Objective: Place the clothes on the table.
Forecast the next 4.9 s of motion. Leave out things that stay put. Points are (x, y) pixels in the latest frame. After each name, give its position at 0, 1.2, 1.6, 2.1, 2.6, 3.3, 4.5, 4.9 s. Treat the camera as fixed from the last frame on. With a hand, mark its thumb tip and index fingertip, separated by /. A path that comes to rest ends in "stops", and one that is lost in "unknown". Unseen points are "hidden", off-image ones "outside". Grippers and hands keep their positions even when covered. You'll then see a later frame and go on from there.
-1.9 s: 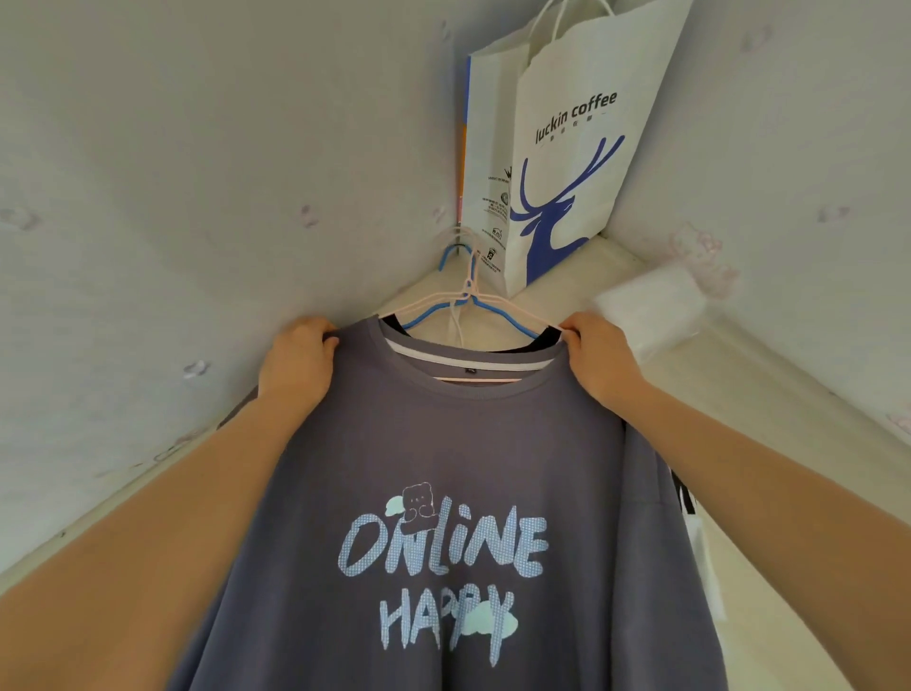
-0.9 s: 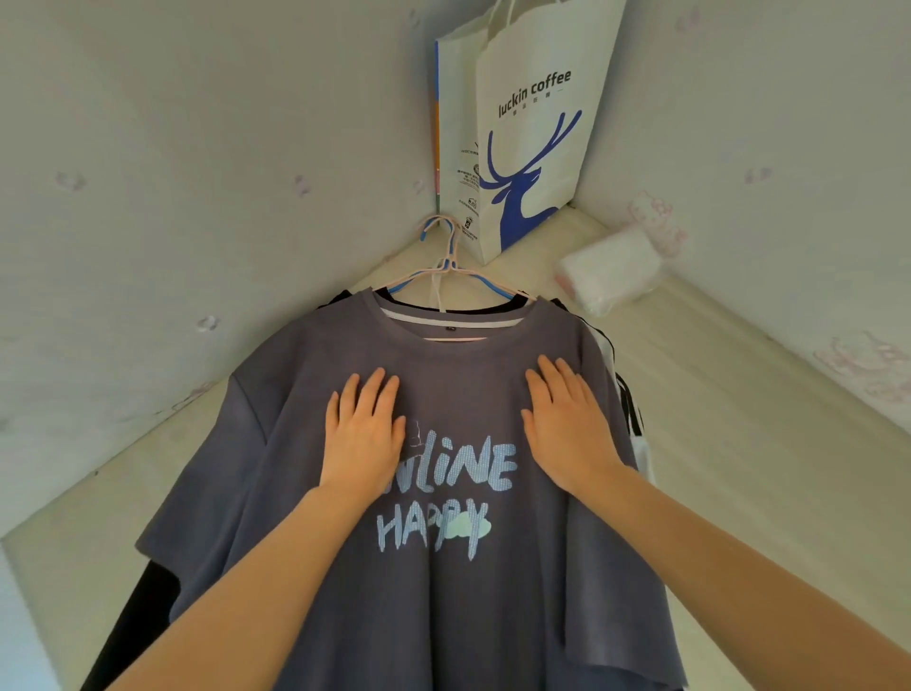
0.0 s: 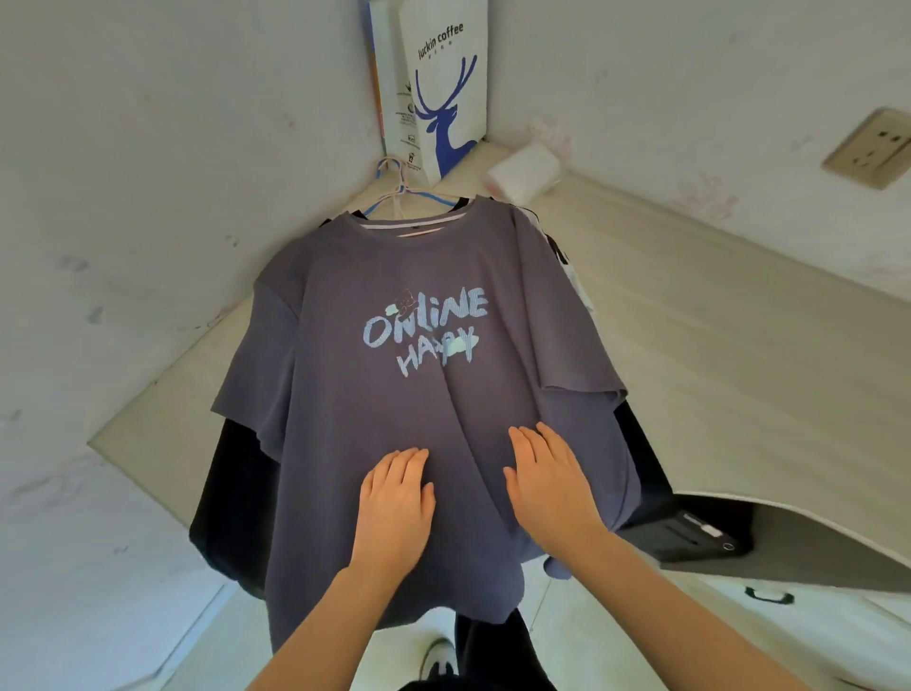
left hand: (429, 484)/(423, 452) outside outside unknown
right hand: (510, 492)/(521, 451) outside outside unknown

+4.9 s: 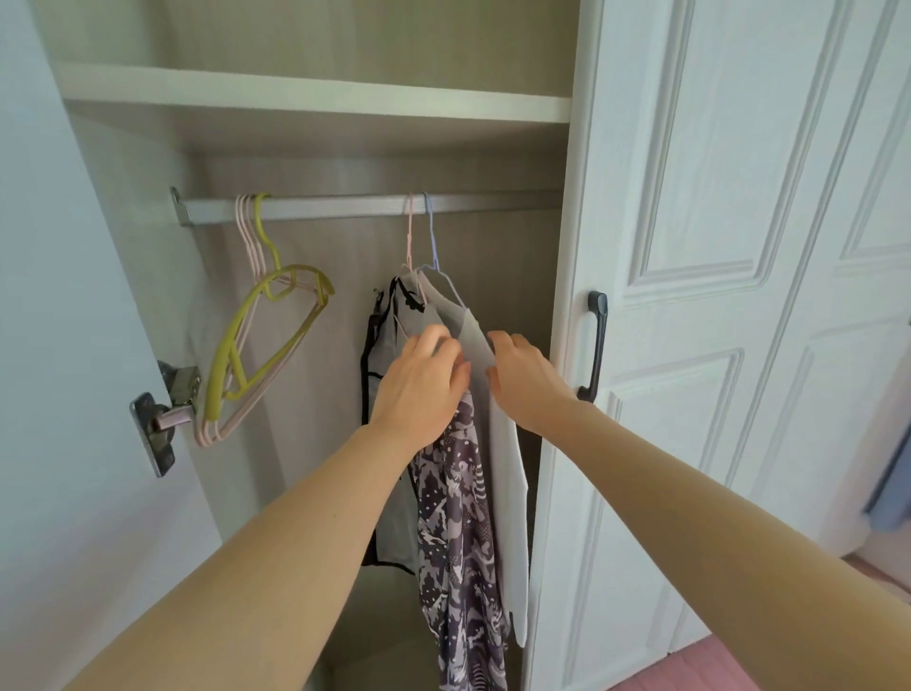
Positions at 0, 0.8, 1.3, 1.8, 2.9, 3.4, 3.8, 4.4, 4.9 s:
camouflage jacket and white garment on hangers: (453, 492) (435, 466) (431, 466) (431, 576) outside hidden hidden hidden hidden
left hand: (463, 361)/(455, 360) (413, 310)/(421, 300) (406, 291)/(408, 277) (399, 394)/(402, 374) unknown
right hand: (490, 367)/(489, 339) (454, 311)/(443, 306) (457, 283)/(446, 281) (452, 382)/(441, 369) unknown

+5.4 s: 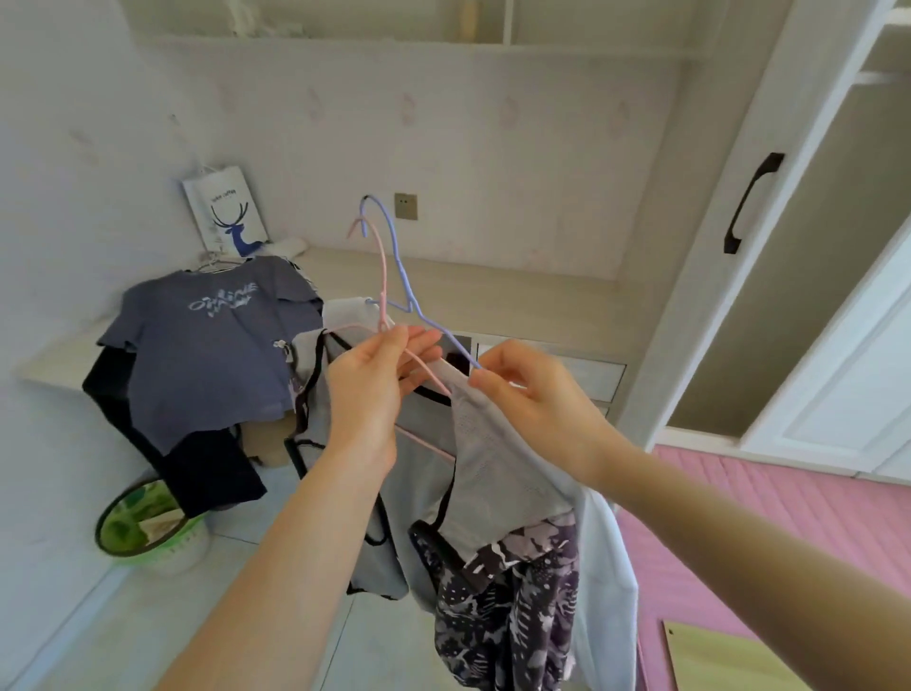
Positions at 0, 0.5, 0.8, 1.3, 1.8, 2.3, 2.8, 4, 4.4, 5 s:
camouflage jacket and white garment on hangers: (463, 506) (359, 494) (361, 479) (357, 425) (338, 381) (316, 373) (279, 377) (216, 291) (236, 330) (255, 369)
left hand: (400, 331)/(423, 330) (307, 326)/(328, 324) (305, 332)/(323, 331) (309, 297)/(322, 298) (261, 273)/(266, 272) (220, 270)/(216, 266) (170, 252)/(174, 255) (127, 161)/(126, 167) (163, 217)/(162, 223) (165, 284)/(154, 281)
right hand: (473, 372)/(472, 381) (359, 376)/(355, 388) (356, 366)/(342, 382) (340, 316)/(350, 322) (337, 280)/(345, 282) (304, 241)/(311, 255) (288, 241)/(291, 234) (231, 164)/(235, 169) (242, 212)/(248, 218) (252, 248)/(256, 253)

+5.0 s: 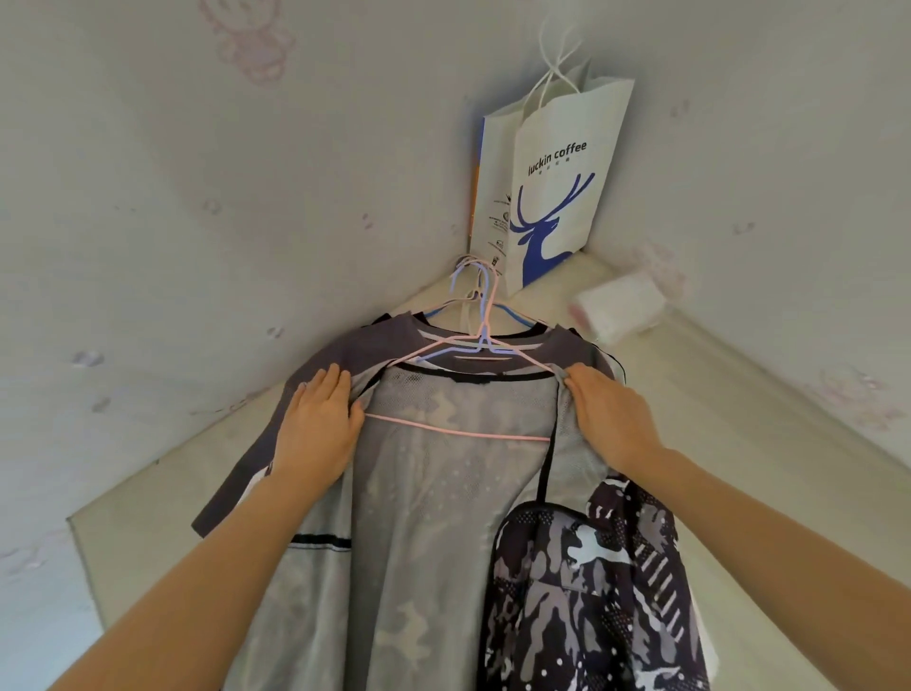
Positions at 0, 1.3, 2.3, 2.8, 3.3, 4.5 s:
camouflage jacket and white garment on hangers: (455, 563) (469, 508) (460, 537) stops
left hand: (355, 404)/(339, 377) (384, 306)/(383, 296) (453, 401)/(447, 373) (444, 611)/(451, 570) outside unknown
right hand: (570, 380)/(571, 386) (549, 297)/(554, 309) (547, 403)/(556, 371) (530, 634)/(547, 584) outside unknown

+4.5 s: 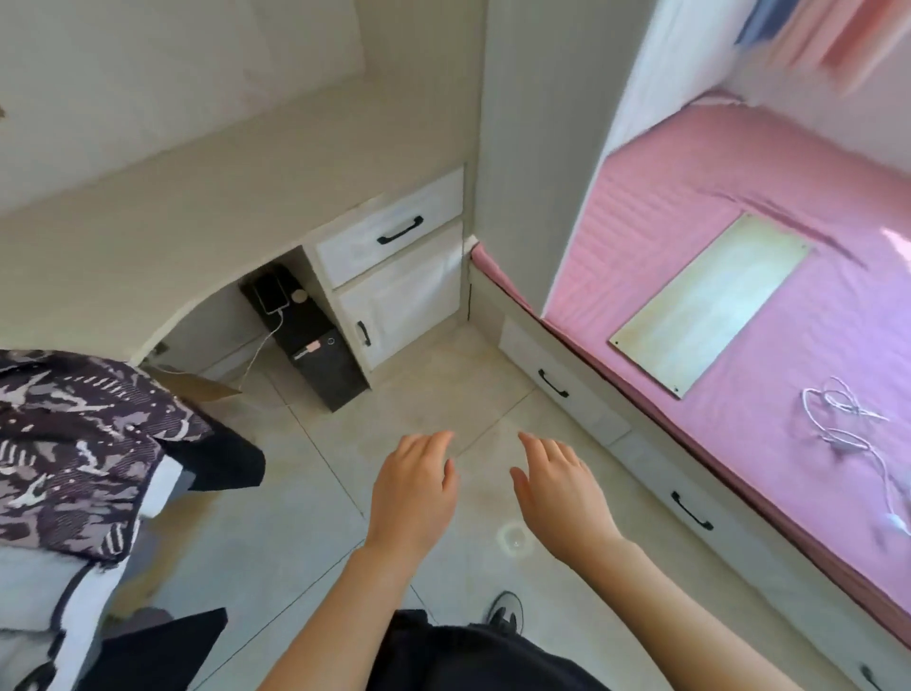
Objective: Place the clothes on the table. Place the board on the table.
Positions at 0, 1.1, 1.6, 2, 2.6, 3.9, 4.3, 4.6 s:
long wooden board: (715, 299) (715, 299) (715, 299) (715, 299) (712, 300) (676, 339) (666, 347) (666, 349)
left hand: (450, 455)/(452, 430) (712, 297)/(714, 287) (750, 250)/(749, 244) (726, 268)/(721, 265) (652, 311)/(643, 303) (616, 345)/(604, 340) (647, 317)/(635, 308) (651, 318)/(640, 302)
right hand: (514, 466)/(522, 427) (775, 353)/(784, 342) (811, 292)/(815, 289) (797, 295)/(792, 299) (730, 337)/(733, 337) (689, 375)/(693, 381) (720, 340)/(716, 346) (718, 338)/(719, 347)

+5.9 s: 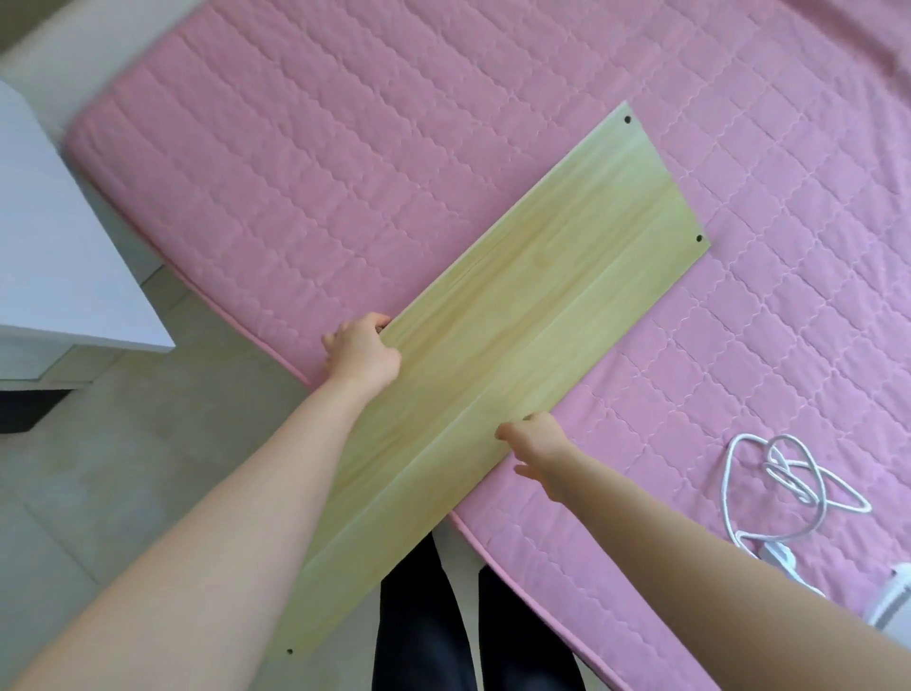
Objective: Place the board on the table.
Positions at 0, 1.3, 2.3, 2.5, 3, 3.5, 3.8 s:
long wooden board: (463, 392) (506, 489) hidden hidden hidden hidden hidden
left hand: (379, 353)/(391, 320) (456, 523)/(452, 487) unknown
right hand: (504, 437)/(507, 437) (614, 435)/(559, 443) unknown

